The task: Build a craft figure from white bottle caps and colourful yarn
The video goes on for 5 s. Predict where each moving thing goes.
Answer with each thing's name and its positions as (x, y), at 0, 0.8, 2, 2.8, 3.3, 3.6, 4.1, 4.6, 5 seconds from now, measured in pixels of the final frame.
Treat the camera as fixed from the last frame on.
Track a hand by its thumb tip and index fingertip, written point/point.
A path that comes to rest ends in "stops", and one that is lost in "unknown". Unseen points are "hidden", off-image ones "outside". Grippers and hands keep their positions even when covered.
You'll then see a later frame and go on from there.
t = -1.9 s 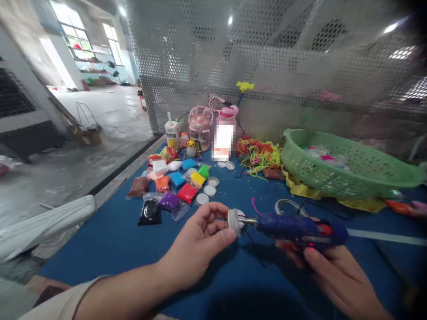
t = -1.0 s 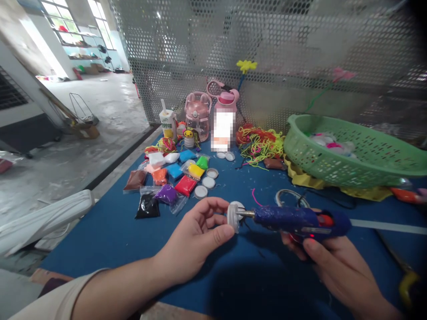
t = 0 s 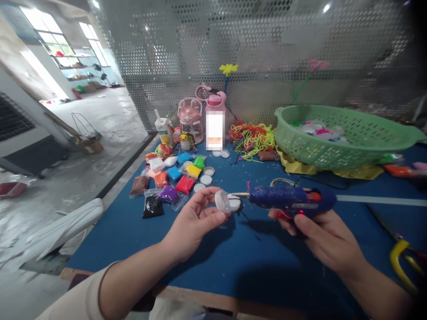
blue hot glue gun: (292, 197) (284, 202) (279, 202) (281, 200) (282, 193) (282, 199) (282, 206) stops
white bottle cap: (222, 202) (222, 202) (224, 205) (226, 209) (225, 209) (221, 201) (223, 206) (225, 209) (226, 210)
left hand: (225, 212)/(220, 193) (224, 207)/(220, 195) (227, 214)/(224, 198) (228, 219)/(224, 201) (226, 213)/(224, 201) (221, 203)/(218, 190) (226, 212)/(223, 196) (228, 215)/(222, 200) (229, 218)/(224, 201)
right hand: (292, 215)/(281, 211) (287, 214)/(276, 209) (283, 213)/(275, 212) (284, 211)/(274, 209) (285, 206)/(276, 205) (287, 211)/(276, 209) (285, 217)/(275, 216) (285, 216)/(275, 213) (286, 216)/(276, 213)

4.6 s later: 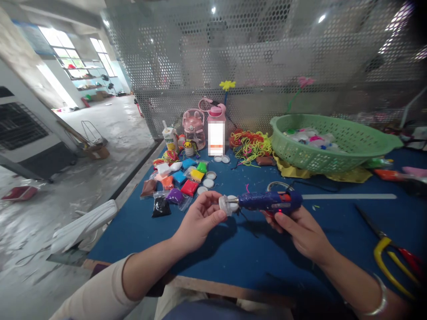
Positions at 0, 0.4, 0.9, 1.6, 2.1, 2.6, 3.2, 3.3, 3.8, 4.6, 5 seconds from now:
blue hot glue gun: (270, 202) (271, 202) (273, 194) (288, 198) (301, 202) stops
white bottle cap: (225, 206) (226, 207) (217, 198) (218, 196) (226, 209) (225, 211) (253, 191) (252, 187) (240, 193) (239, 197) (235, 199)
stack of white caps with dark yarn: (234, 203) (234, 203) (234, 203) (234, 203) (234, 203) (234, 203) (234, 203) (234, 203) (231, 203) (225, 205) (223, 206)
left hand: (227, 211)/(223, 199) (228, 213)/(224, 200) (217, 200)/(216, 191) (219, 200)/(218, 189) (216, 210)/(230, 202) (214, 214)/(231, 205) (223, 202)/(225, 205) (219, 190)/(219, 189) (237, 214)/(232, 197) (226, 208)/(224, 193) (226, 210)/(224, 198)
right hand: (275, 213)/(268, 211) (276, 212)/(269, 210) (276, 204)/(269, 204) (305, 206)/(287, 192) (236, 231)/(221, 197) (230, 230)/(223, 197) (257, 205)/(251, 179) (253, 198)/(252, 178) (243, 201)/(239, 189) (243, 204)/(236, 190) (239, 206)/(231, 192)

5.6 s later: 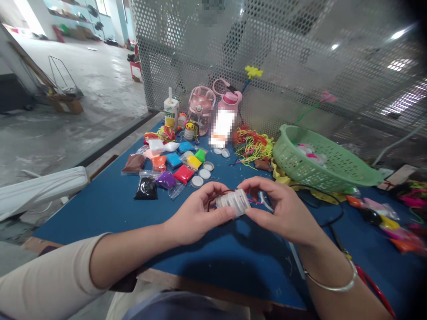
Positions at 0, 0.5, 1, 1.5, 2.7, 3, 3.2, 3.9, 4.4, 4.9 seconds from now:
white bottle cap: (242, 200) (224, 183) (260, 216) (275, 242) (246, 193) (240, 201) (243, 204) (236, 188) (235, 195) (232, 194)
stack of white caps with dark yarn: (229, 204) (236, 202) (286, 246) (324, 277) (248, 209) (238, 214) (238, 218) (239, 203) (241, 211) (242, 209)
left hand: (239, 209)/(231, 195) (238, 212)/(239, 188) (272, 282)/(259, 174) (271, 264)/(304, 186) (249, 213)/(246, 200) (245, 224)/(237, 204) (248, 228)/(239, 206) (238, 209)/(240, 192) (232, 201)/(224, 170) (239, 221)/(239, 199)
right hand: (246, 208)/(239, 192) (262, 192)/(260, 188) (282, 250)/(273, 248) (287, 267)/(289, 276) (275, 198)/(277, 182) (247, 201)/(251, 184) (243, 207)/(248, 189) (240, 212)/(242, 191) (240, 216)/(242, 197) (230, 218)/(249, 191)

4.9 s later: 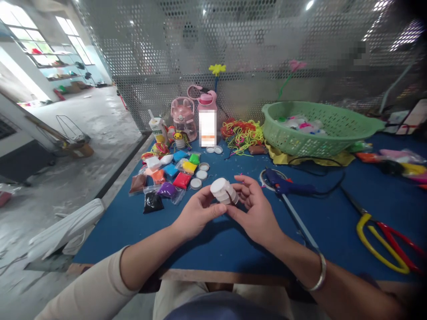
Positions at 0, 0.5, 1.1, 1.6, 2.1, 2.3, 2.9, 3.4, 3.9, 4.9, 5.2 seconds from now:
white bottle cap: (220, 187) (225, 180) (240, 170) (237, 173) (223, 185) (226, 188) (223, 191) (220, 189) (222, 189) (225, 190) (225, 190)
stack of white caps with dark yarn: (227, 196) (228, 191) (239, 183) (236, 185) (227, 196) (227, 199) (229, 202) (228, 201) (226, 198) stops
left hand: (228, 208)/(229, 189) (217, 191)/(220, 180) (220, 193)/(218, 191) (216, 191)/(211, 176) (226, 202)/(228, 191) (229, 206)/(228, 193) (223, 204)/(232, 191) (222, 202)/(230, 191) (227, 199)/(222, 188) (192, 175)/(195, 169) (199, 174)/(200, 171)
right hand: (223, 208)/(235, 179) (231, 198)/(234, 185) (244, 185)/(240, 177) (239, 187)/(236, 178) (225, 203)/(232, 185) (227, 201)/(229, 192) (226, 211)/(226, 184) (230, 215)/(246, 171) (285, 166)/(273, 164) (292, 164)/(288, 177) (306, 161)/(297, 190)

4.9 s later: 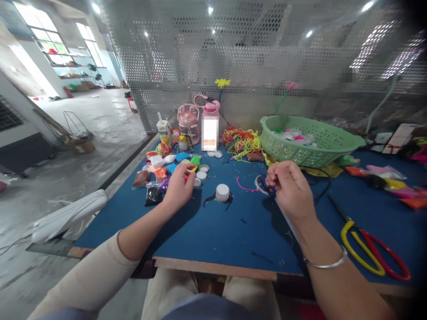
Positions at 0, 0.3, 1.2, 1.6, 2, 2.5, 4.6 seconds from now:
white bottle cap: (204, 168) (204, 168) (204, 168) (204, 168) (208, 163) (213, 155) (259, 226)
left hand: (194, 172)/(196, 167) (200, 173)/(201, 171) (203, 173)/(202, 170) (205, 170)/(204, 165) (208, 165)/(208, 160) (212, 150)/(212, 155) (273, 240)/(260, 223)
right hand: (280, 165)/(277, 177) (292, 163)/(285, 189) (279, 165)/(276, 185) (273, 165)/(269, 176) (259, 174)/(258, 178) (254, 176)/(257, 185) (287, 195)/(272, 183)

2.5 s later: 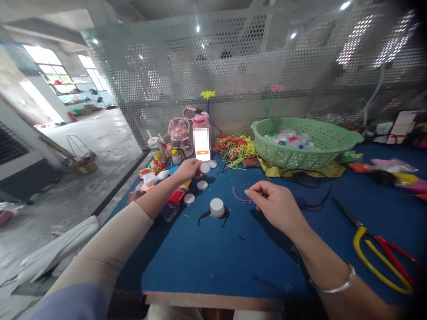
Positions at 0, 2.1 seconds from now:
white bottle cap: (205, 167) (256, 246)
left hand: (204, 162)/(205, 166) (272, 264)/(258, 241)
right hand: (246, 189)/(250, 198) (288, 204)/(271, 191)

